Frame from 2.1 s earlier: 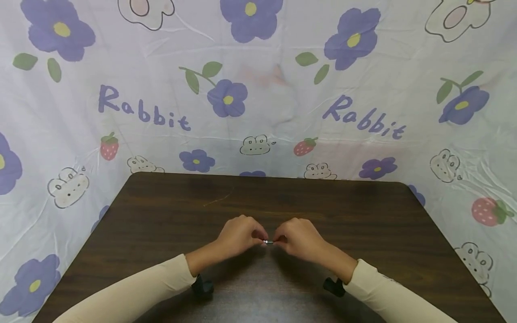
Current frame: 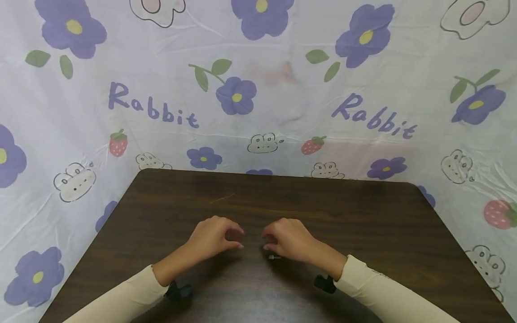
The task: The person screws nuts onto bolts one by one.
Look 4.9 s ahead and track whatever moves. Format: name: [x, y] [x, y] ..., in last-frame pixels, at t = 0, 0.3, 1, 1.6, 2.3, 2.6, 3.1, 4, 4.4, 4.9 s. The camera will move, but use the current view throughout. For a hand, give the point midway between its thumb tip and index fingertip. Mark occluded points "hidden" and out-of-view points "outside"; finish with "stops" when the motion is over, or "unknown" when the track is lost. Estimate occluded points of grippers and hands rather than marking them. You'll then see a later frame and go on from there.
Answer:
silver bolt: hidden hidden [217, 248] [218, 249] [217, 240] [218, 241] [220, 241] [243, 227] [261, 223] [274, 225]
small silver nut: hidden [236, 245] [236, 245] [237, 245] hidden hidden hidden [257, 222] [273, 221] [281, 224]
left hand: [249, 234] [238, 235] [227, 241] [226, 241] [224, 233] [225, 234] [226, 234] [247, 219] [263, 215] [274, 217]
right hand: [267, 236] [259, 236] [248, 236] [243, 239] [244, 242] [247, 240] [249, 241] [261, 220] [277, 217] [284, 220]

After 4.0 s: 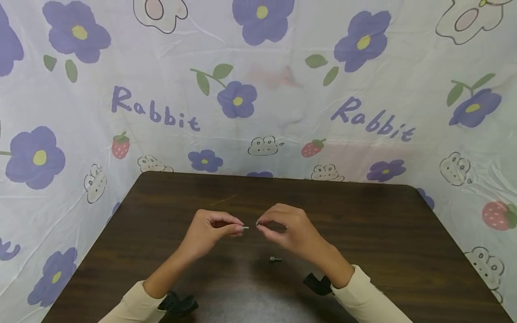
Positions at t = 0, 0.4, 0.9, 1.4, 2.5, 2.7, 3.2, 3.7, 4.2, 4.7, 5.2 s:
silver bolt: [244, 228] [262, 224] [274, 225] [277, 224] stops
small silver nut: [258, 223] [273, 222] [281, 225] stops
left hand: [248, 221] [263, 216] [275, 218] stops
right hand: [262, 221] [277, 218] [284, 221] stops

